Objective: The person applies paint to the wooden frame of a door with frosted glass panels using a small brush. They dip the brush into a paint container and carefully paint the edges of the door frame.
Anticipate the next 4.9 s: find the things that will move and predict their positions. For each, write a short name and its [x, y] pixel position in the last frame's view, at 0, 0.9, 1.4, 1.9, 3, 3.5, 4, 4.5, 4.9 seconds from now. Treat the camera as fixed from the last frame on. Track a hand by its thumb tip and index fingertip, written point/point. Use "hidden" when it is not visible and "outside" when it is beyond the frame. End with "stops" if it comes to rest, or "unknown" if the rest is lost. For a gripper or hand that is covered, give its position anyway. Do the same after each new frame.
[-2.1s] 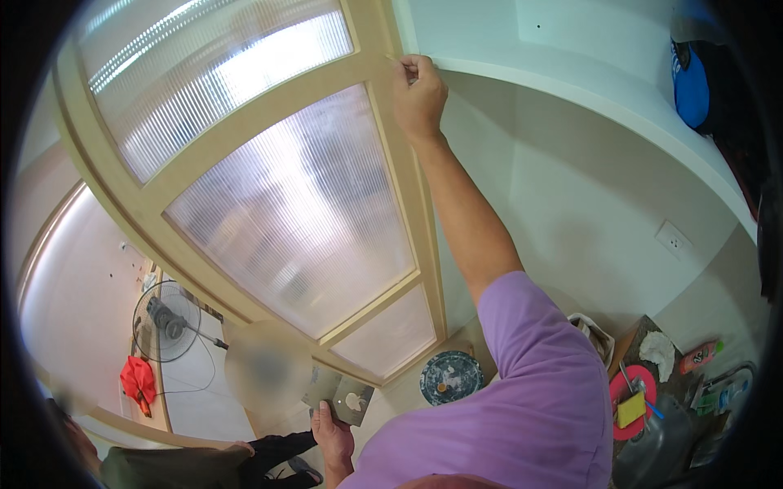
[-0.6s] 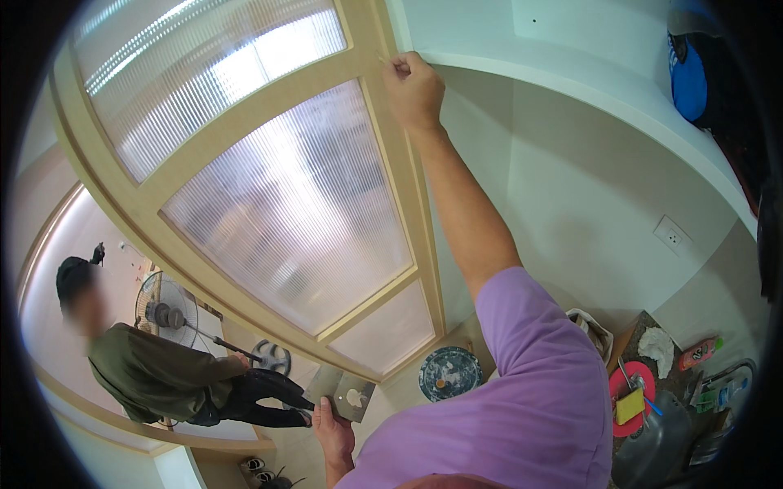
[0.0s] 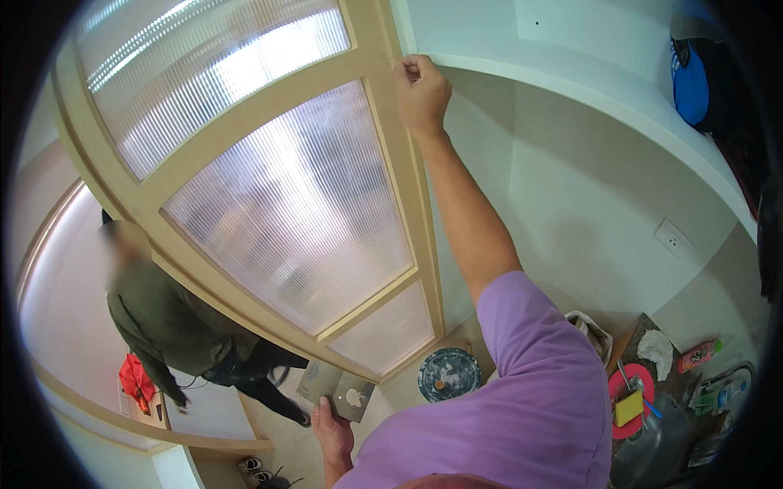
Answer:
right hand: [398, 65]/[403, 63] [398, 64]/[403, 63] [394, 61]/[399, 59] [391, 63]/[395, 63] [461, 258]/[460, 261] [488, 221]/[485, 224] [403, 62]/[411, 63] stops

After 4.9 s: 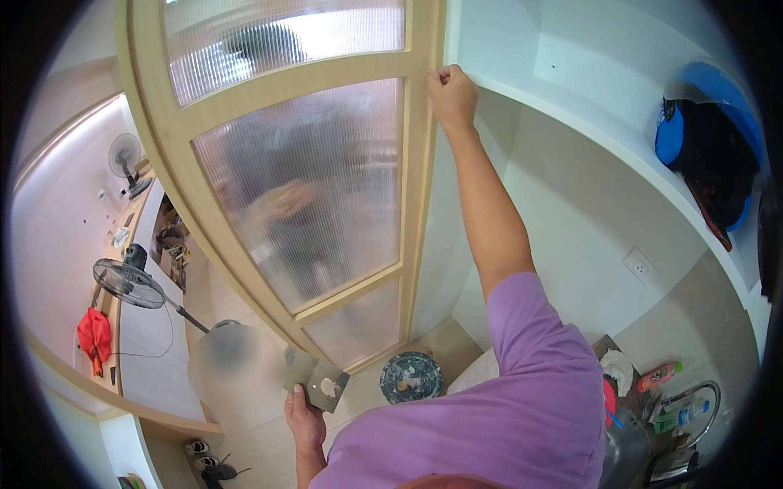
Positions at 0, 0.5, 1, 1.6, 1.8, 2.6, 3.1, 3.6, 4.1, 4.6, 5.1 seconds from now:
small thin paintbrush: [436, 70] [438, 67] [435, 67] [436, 147] [436, 171] [446, 68] [451, 56] [460, 234] [451, 370] [441, 435] [414, 449]
flat metal scraper palette with putty: [314, 379] [311, 376] [309, 374] [307, 376] [308, 376] [307, 371] [308, 372] [300, 377] [278, 415] [263, 435] [318, 455]
left hand: [294, 385]/[303, 375] [295, 385]/[303, 374] [293, 382]/[302, 373] [290, 383]/[299, 373] [291, 382]/[301, 373] [290, 378]/[299, 368] [290, 378]/[300, 367] [281, 384]/[293, 373] [261, 419]/[273, 409] [246, 440]/[257, 431] [298, 460]/[308, 446]
right hand: [433, 74]/[438, 78] [437, 70]/[442, 73] [435, 72]/[442, 75] [441, 124]/[450, 128] [437, 170]/[444, 173] [448, 65]/[458, 66] [453, 51]/[460, 53] [437, 335]/[442, 327] [453, 392]/[458, 402] [443, 437]/[453, 437] [409, 449]/[415, 460]

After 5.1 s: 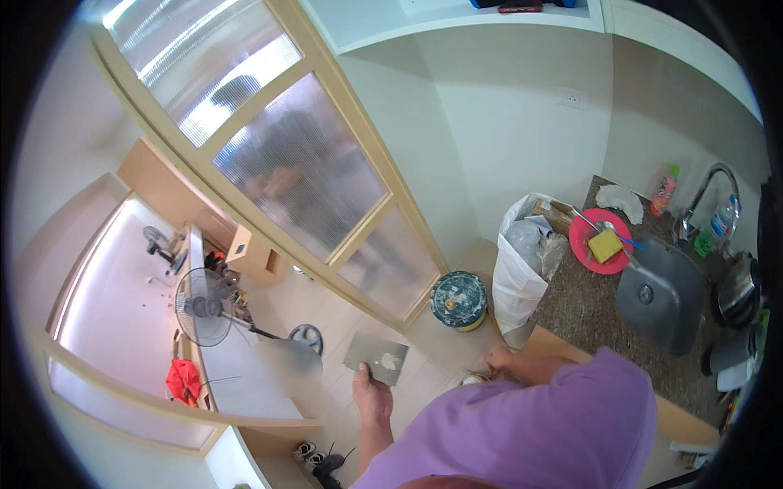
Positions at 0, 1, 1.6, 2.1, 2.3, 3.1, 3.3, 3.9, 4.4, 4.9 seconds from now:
small thin paintbrush: [482, 358] [534, 415] [527, 421] [508, 437] [499, 444] [464, 468] [461, 464] [371, 479] outside outside
flat metal scraper palette with putty: [376, 357] [448, 471] outside outside outside hidden outside outside outside outside
left hand: [359, 365]/[367, 352] [426, 473]/[435, 460] outside outside outside unknown
right hand: [478, 359]/[487, 369] [534, 414]/[534, 416] [526, 420]/[527, 423] [580, 395]/[583, 397] [576, 400]/[580, 401] [464, 467]/[468, 466] [457, 463]/[461, 462] [369, 480]/[373, 478] [370, 476]/[375, 472] outside

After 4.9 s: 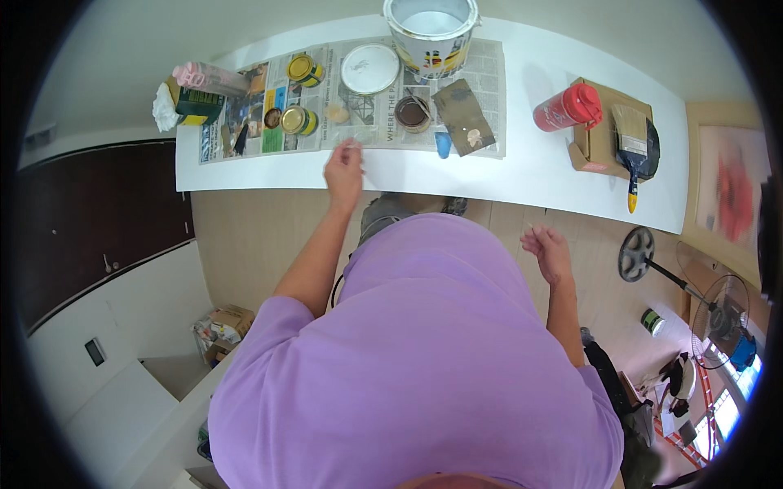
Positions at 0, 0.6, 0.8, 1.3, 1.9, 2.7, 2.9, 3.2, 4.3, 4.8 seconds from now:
small thin paintbrush: [530, 227] [365, 123] [367, 125] [369, 133] [384, 130] [389, 130] [390, 130] [393, 131] [405, 142] [371, 127]
small clear cup of beige paint: [336, 114] [348, 122] [349, 128] stops
left hand: [358, 146]/[354, 141] [364, 134]/[355, 116] [365, 139]/[359, 119] stops
right hand: [537, 228]/[531, 228] [372, 120]/[380, 123] [370, 125]/[378, 124] [371, 136]/[375, 135] [388, 136]/[394, 136] [394, 136]/[399, 137] [395, 136]/[400, 135] [401, 146]/[402, 145] [414, 146]/[419, 146] [376, 125]/[380, 121]

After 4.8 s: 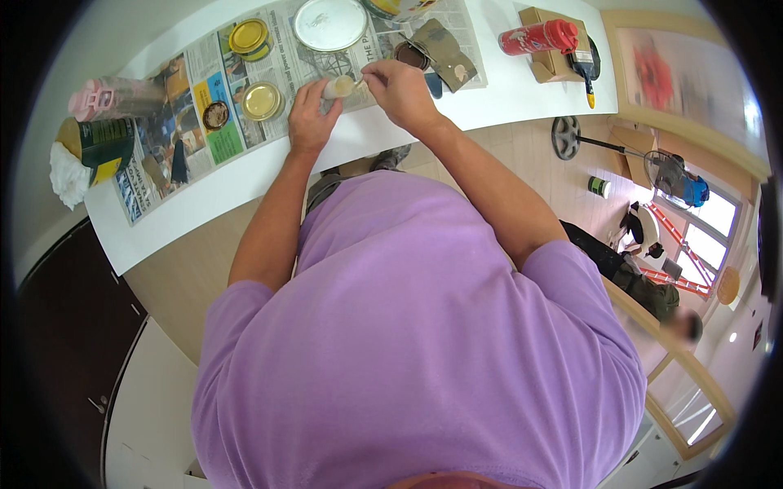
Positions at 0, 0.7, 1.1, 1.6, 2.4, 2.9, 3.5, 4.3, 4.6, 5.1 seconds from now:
small thin paintbrush: [360, 82] [377, 77] [365, 77] [366, 67] [368, 69] [343, 84] stops
left hand: [338, 100]/[327, 80] [337, 100]/[315, 80] [361, 67]/[362, 62] [360, 67]/[372, 63] [366, 72]/[377, 70] [333, 103]/[318, 80] [341, 104]/[332, 80] stops
right hand: [368, 78]/[366, 73] [391, 73]/[383, 77] [378, 72]/[368, 75] [385, 78]/[375, 83] [385, 77]/[377, 82] [360, 85]/[365, 87] [351, 91]/[355, 89] [356, 84]/[361, 82] [348, 94]/[351, 92] [353, 89]/[357, 87]

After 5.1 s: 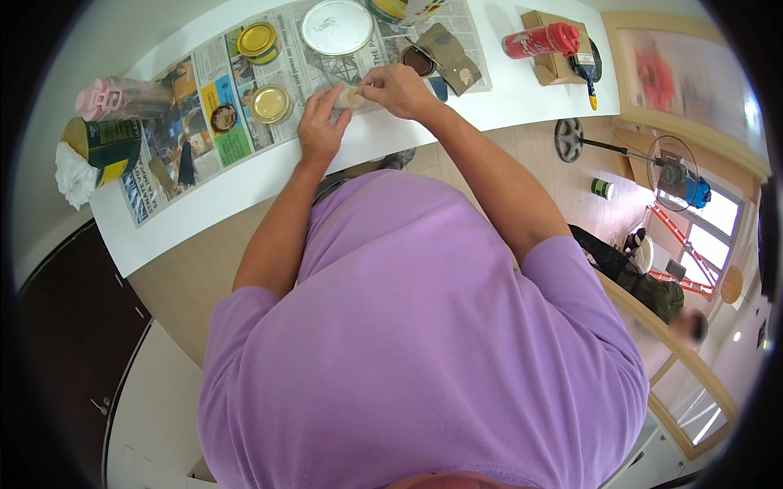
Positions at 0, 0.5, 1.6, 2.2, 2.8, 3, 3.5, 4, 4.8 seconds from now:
small thin paintbrush: [356, 90] [358, 88] [355, 75] [351, 78] [341, 87] [341, 78] [356, 80] stops
small clear cup of beige paint: [349, 98] [342, 96] [327, 101] stops
left hand: [351, 110]/[341, 85] [346, 109]/[333, 86] [335, 112]/[319, 92] stops
right hand: [362, 92]/[365, 90] [364, 90]/[368, 95] [357, 72]/[363, 73] [358, 76]/[364, 75] [350, 92]/[354, 86] [352, 83]/[356, 81] [365, 81]/[366, 77] [362, 77]/[371, 79] [369, 102]/[367, 98]

